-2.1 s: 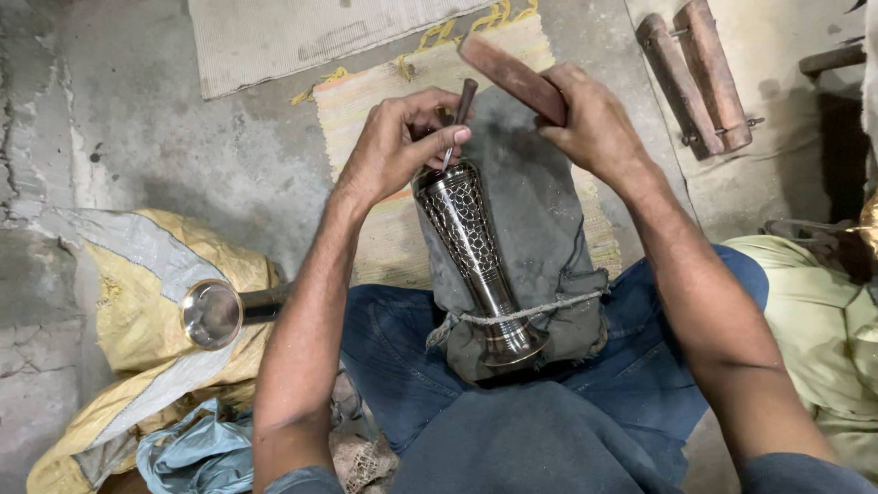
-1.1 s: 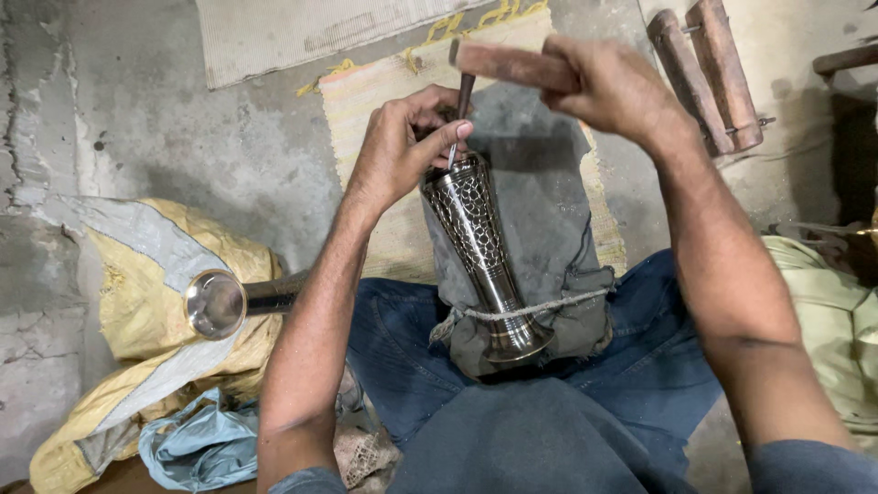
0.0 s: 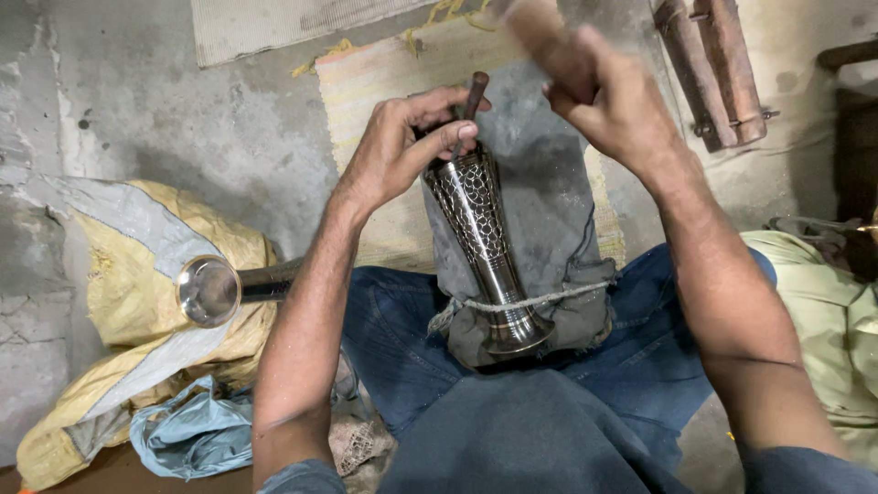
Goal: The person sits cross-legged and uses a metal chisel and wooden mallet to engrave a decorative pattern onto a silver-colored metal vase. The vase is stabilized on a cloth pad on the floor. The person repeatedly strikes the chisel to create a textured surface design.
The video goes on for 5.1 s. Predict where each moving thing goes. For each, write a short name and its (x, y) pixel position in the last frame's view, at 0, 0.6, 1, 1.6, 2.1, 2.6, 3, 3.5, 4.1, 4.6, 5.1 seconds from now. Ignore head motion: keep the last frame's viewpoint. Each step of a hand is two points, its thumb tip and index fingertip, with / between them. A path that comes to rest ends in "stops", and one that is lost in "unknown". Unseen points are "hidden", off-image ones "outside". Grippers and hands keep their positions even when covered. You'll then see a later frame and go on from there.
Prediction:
metal chisel: (468, 114) (460, 109) (446, 106) (453, 120) (442, 107) (449, 114) (436, 110) (431, 113) (435, 128) (384, 102) (466, 97)
wooden mallet: (556, 51) (521, 63) (501, 43) (502, 60) (521, 57) (505, 57) (482, 46) (463, 39) (466, 59) (476, 89) (534, 59)
left hand: (470, 134)/(477, 104) (466, 121)/(475, 95) (455, 115)/(456, 90) (455, 130)/(460, 101) (446, 122)/(453, 94) (455, 125)/(462, 99) (443, 120)/(445, 96) (439, 123)/(437, 100) (440, 144)/(446, 116) (399, 107)/(391, 90) (476, 104)/(476, 80)
right hand: (555, 104)/(570, 73) (544, 83)/(555, 39) (538, 72)/(545, 29) (539, 76)/(538, 24) (562, 76)/(565, 35) (546, 73)/(554, 30) (525, 64)/(525, 24) (509, 51)/(529, 34) (508, 62)/(508, 29) (476, 164)/(467, 77) (544, 111)/(555, 60)

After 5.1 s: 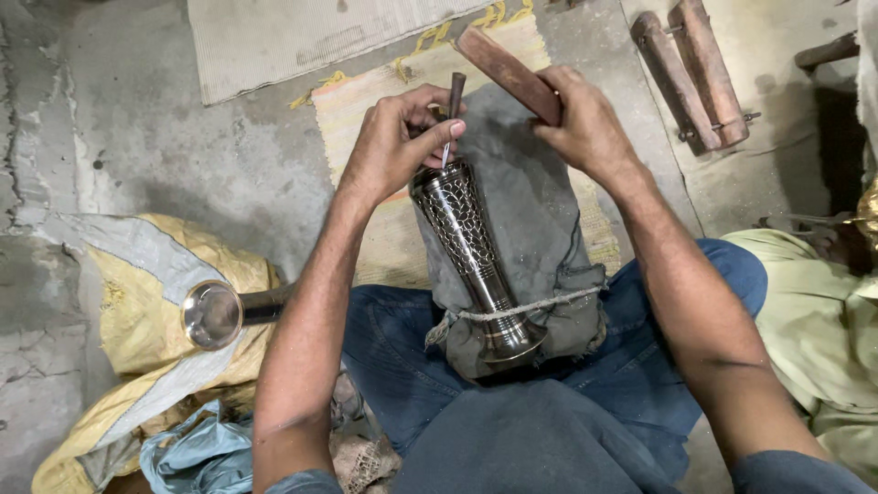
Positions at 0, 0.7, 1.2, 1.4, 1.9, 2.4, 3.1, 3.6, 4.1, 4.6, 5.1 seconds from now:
metal chisel: (451, 118) (453, 120) (441, 122) (440, 122) (454, 127) (446, 120) (434, 124) (445, 126) (440, 124) (442, 126) (427, 127)
wooden mallet: (516, 78) (540, 49) (484, 65) (486, 67) (525, 60) (532, 53) (477, 56) (516, 57) (522, 66) (499, 72) (498, 47)
left hand: (461, 124)/(461, 102) (460, 131)/(460, 109) (450, 127)/(445, 108) (450, 130)/(445, 110) (461, 137)/(462, 107) (452, 131)/(458, 111) (442, 128)/(442, 110) (449, 144)/(450, 115) (446, 135)/(452, 109) (448, 140)/(454, 114) (435, 136)/(433, 113)
right hand: (529, 126)/(536, 78) (533, 106)/(541, 72) (519, 90)/(524, 59) (520, 101)/(523, 66) (520, 106)/(523, 67) (527, 87)/(553, 63) (509, 86)/(524, 53) (522, 104)/(529, 75) (524, 101)/(543, 73) (528, 91)/(534, 62) (509, 88)/(519, 66)

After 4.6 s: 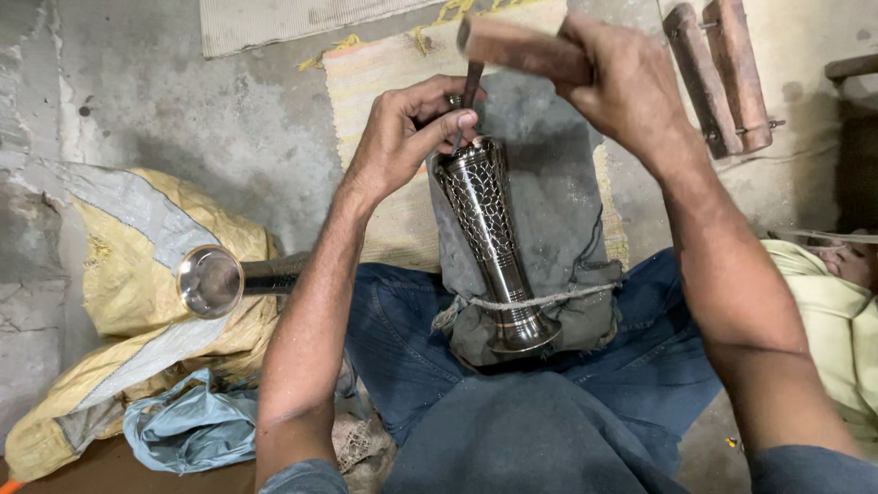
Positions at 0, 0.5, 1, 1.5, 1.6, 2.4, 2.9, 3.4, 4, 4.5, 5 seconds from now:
metal chisel: (466, 103) (449, 102) (451, 111) (441, 104) (444, 105) (442, 109) (435, 113) (437, 128) (421, 89) (483, 96) (479, 101)
wooden mallet: (530, 51) (530, 24) (497, 42) (536, 46) (542, 33) (490, 42) (504, 18) (463, 74) (448, 54) (554, 50) (554, 72)
left hand: (472, 118)/(480, 91) (458, 113)/(456, 89) (454, 124)/(456, 95) (448, 122)/(454, 94) (448, 118)/(456, 91) (450, 115)/(452, 89) (443, 124)/(443, 96) (441, 138)/(445, 109) (432, 106)/(428, 82) (492, 110)/(498, 89) (490, 114)/(491, 90)
right hand: (557, 75)/(568, 44) (536, 69)/(550, 47) (530, 65)/(549, 38) (558, 66)/(570, 34) (554, 60)/(565, 29) (534, 50)/(548, 35) (522, 55)/(531, 36) (497, 78)/(490, 35) (445, 112)/(451, 90) (558, 97)/(574, 55) (564, 100)/(576, 68)

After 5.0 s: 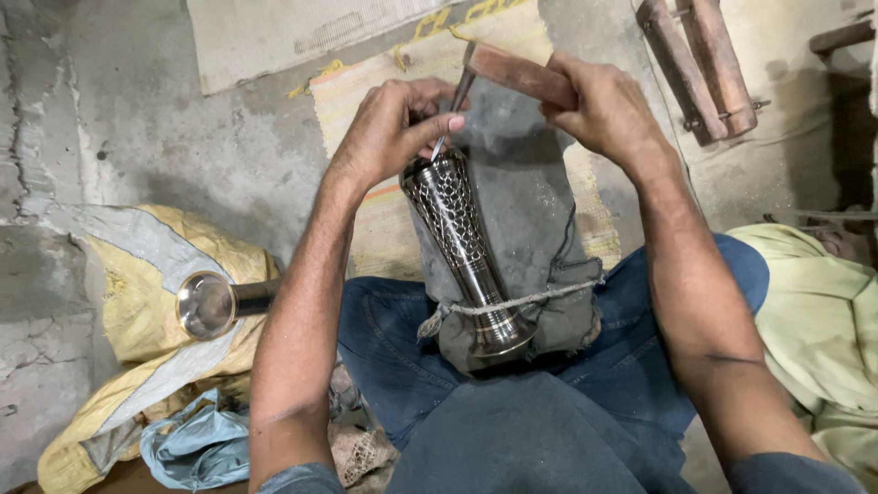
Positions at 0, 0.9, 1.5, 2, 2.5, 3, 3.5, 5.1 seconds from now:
metal chisel: (451, 113) (449, 117) (433, 107) (444, 110) (433, 114) (433, 114) (439, 116) (432, 111)
wooden mallet: (525, 77) (514, 61) (539, 55) (543, 40) (481, 54) (531, 43) (536, 58) (487, 52)
left hand: (462, 124)/(462, 101) (456, 127)/(458, 96) (440, 119)/(445, 95) (454, 122)/(458, 99) (441, 126)/(442, 103) (438, 126)/(441, 100) (446, 128)/(451, 100) (441, 121)/(444, 96)
right hand: (538, 103)/(547, 71) (529, 91)/(541, 55) (534, 101)/(561, 77) (536, 88)/(549, 57) (510, 79)/(518, 43) (522, 78)/(540, 45) (541, 91)/(564, 71) (517, 79)/(526, 46)

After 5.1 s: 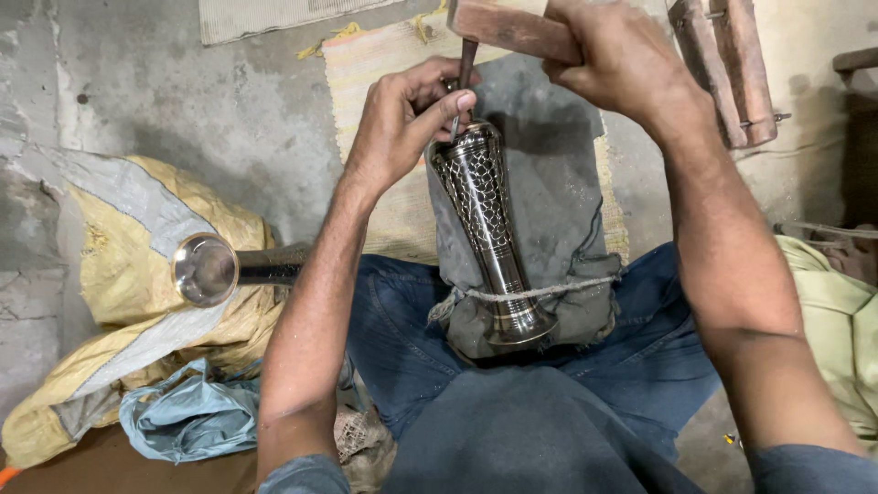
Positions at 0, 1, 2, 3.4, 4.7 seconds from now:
metal chisel: (462, 85) (458, 94) (403, 105) (474, 91) (451, 99)
wooden mallet: (521, 30) (559, 17) (462, 93) (565, 45) (532, 5)
left hand: (471, 96)/(475, 71) (465, 109)/(471, 80) (414, 115)/(407, 94) (481, 117)/(472, 80) (463, 110)/(448, 88)
right hand: (549, 63)/(563, 28) (548, 51)/(559, 16) (461, 165)/(465, 67) (559, 83)/(574, 57) (569, 59)/(585, 22)

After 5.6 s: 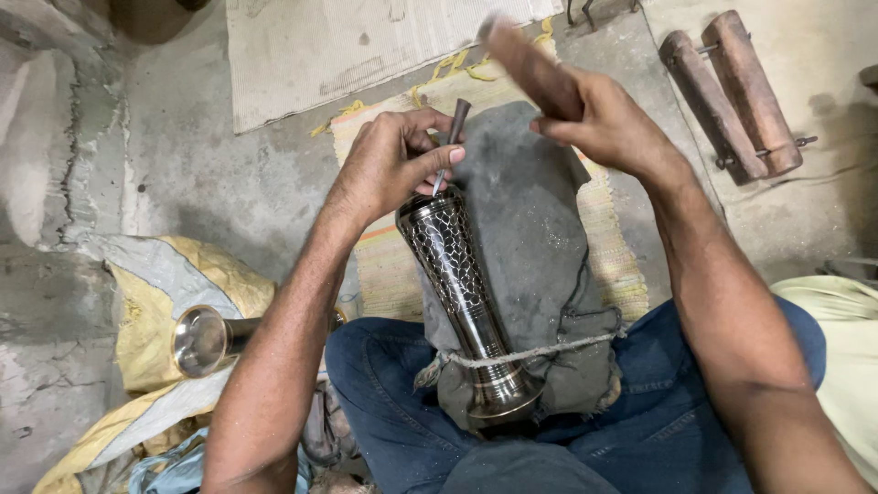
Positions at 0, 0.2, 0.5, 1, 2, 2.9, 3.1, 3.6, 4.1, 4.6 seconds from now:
wooden mallet: (538, 74) (513, 65) (486, 83) (494, 80) (523, 54) (561, 65) (552, 87) (515, 80) (529, 61) (534, 107)
left hand: (462, 154)/(459, 135) (455, 147)/(449, 132) (450, 154)/(439, 134) (454, 143)/(444, 122) (465, 135)/(455, 113) (481, 139)/(485, 120) (486, 148)/(493, 123) (469, 138)/(464, 115) (468, 137)/(462, 111) (467, 144)/(473, 117)
right hand: (531, 134)/(533, 89) (516, 125)/(518, 90) (503, 113)/(503, 74) (521, 107)/(520, 65) (522, 111)/(539, 71) (533, 118)/(554, 79) (538, 132)/(558, 96) (524, 120)/(529, 71) (520, 130)/(513, 87) (523, 141)/(536, 95)

